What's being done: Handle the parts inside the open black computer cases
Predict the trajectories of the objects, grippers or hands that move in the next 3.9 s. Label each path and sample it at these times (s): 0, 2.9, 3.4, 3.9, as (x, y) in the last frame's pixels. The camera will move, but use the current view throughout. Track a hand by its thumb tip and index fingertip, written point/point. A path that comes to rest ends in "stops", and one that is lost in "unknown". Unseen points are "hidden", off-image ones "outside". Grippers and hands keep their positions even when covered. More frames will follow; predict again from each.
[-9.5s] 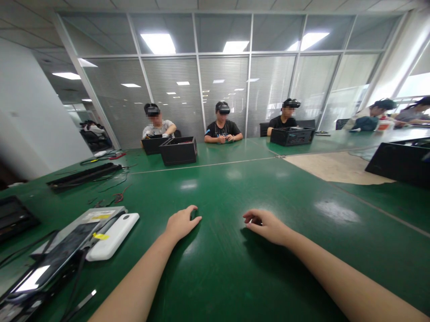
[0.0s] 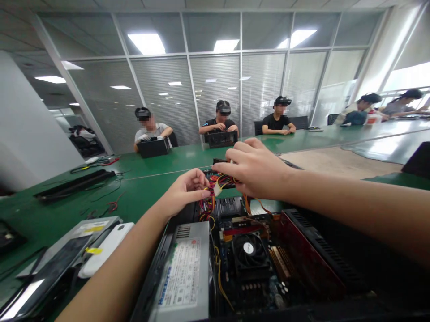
black computer case with red graphics card: (259, 255) (186, 177) (171, 155) (171, 155)
right hand: (238, 182)/(216, 171) (215, 194)/(228, 174) (206, 203)/(208, 193) unknown

